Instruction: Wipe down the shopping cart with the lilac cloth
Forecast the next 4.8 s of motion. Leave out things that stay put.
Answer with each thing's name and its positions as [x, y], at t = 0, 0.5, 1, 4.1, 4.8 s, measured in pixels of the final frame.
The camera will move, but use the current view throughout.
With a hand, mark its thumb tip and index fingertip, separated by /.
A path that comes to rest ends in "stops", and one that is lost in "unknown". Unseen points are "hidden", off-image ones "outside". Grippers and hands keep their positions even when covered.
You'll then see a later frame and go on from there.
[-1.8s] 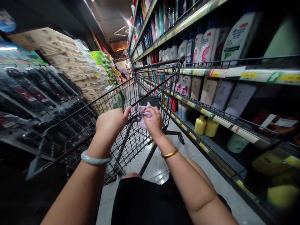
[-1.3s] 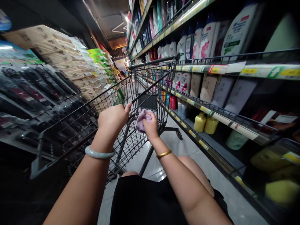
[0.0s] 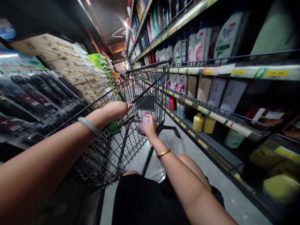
lilac cloth: [144, 123] [133, 113] [131, 114] [124, 126] [129, 129]
left hand: [136, 104]/[123, 117] [133, 104]/[129, 110] [134, 103]/[132, 104] unknown
right hand: [144, 123]/[145, 117] [132, 114]/[135, 107] [132, 111]/[136, 105] [125, 123]/[125, 120] [131, 124]/[132, 122]

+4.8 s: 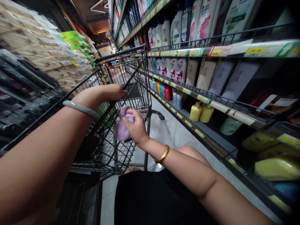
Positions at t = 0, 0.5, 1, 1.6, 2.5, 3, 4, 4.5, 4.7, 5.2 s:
lilac cloth: [124, 125] [122, 128] [129, 132] [120, 151] [129, 154] [125, 141] [119, 128] [128, 120] [132, 117] [140, 123]
right hand: [125, 118]/[127, 116] [122, 123]/[123, 121] [130, 125]/[130, 123] [120, 145]/[118, 141] [128, 147]/[128, 142] [121, 138]/[119, 133] [120, 128]/[117, 121] [128, 116]/[128, 110] [132, 111]/[132, 106] [140, 115]/[139, 112]

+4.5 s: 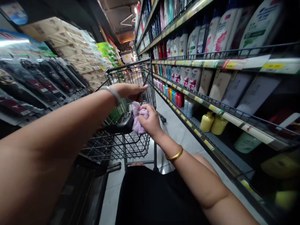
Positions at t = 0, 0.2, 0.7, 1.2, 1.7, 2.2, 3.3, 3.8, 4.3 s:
lilac cloth: [139, 119] [142, 117] [148, 123] [162, 122] [163, 121] [167, 117] [157, 126] [150, 127] [141, 120]
right hand: [139, 116]/[139, 111] [143, 112]/[143, 107] [149, 116]/[149, 113] [161, 118]/[159, 116] [164, 114]/[164, 112] [171, 110]/[171, 106] [155, 135]/[152, 132] [153, 134]/[150, 133] [149, 125]/[143, 123]

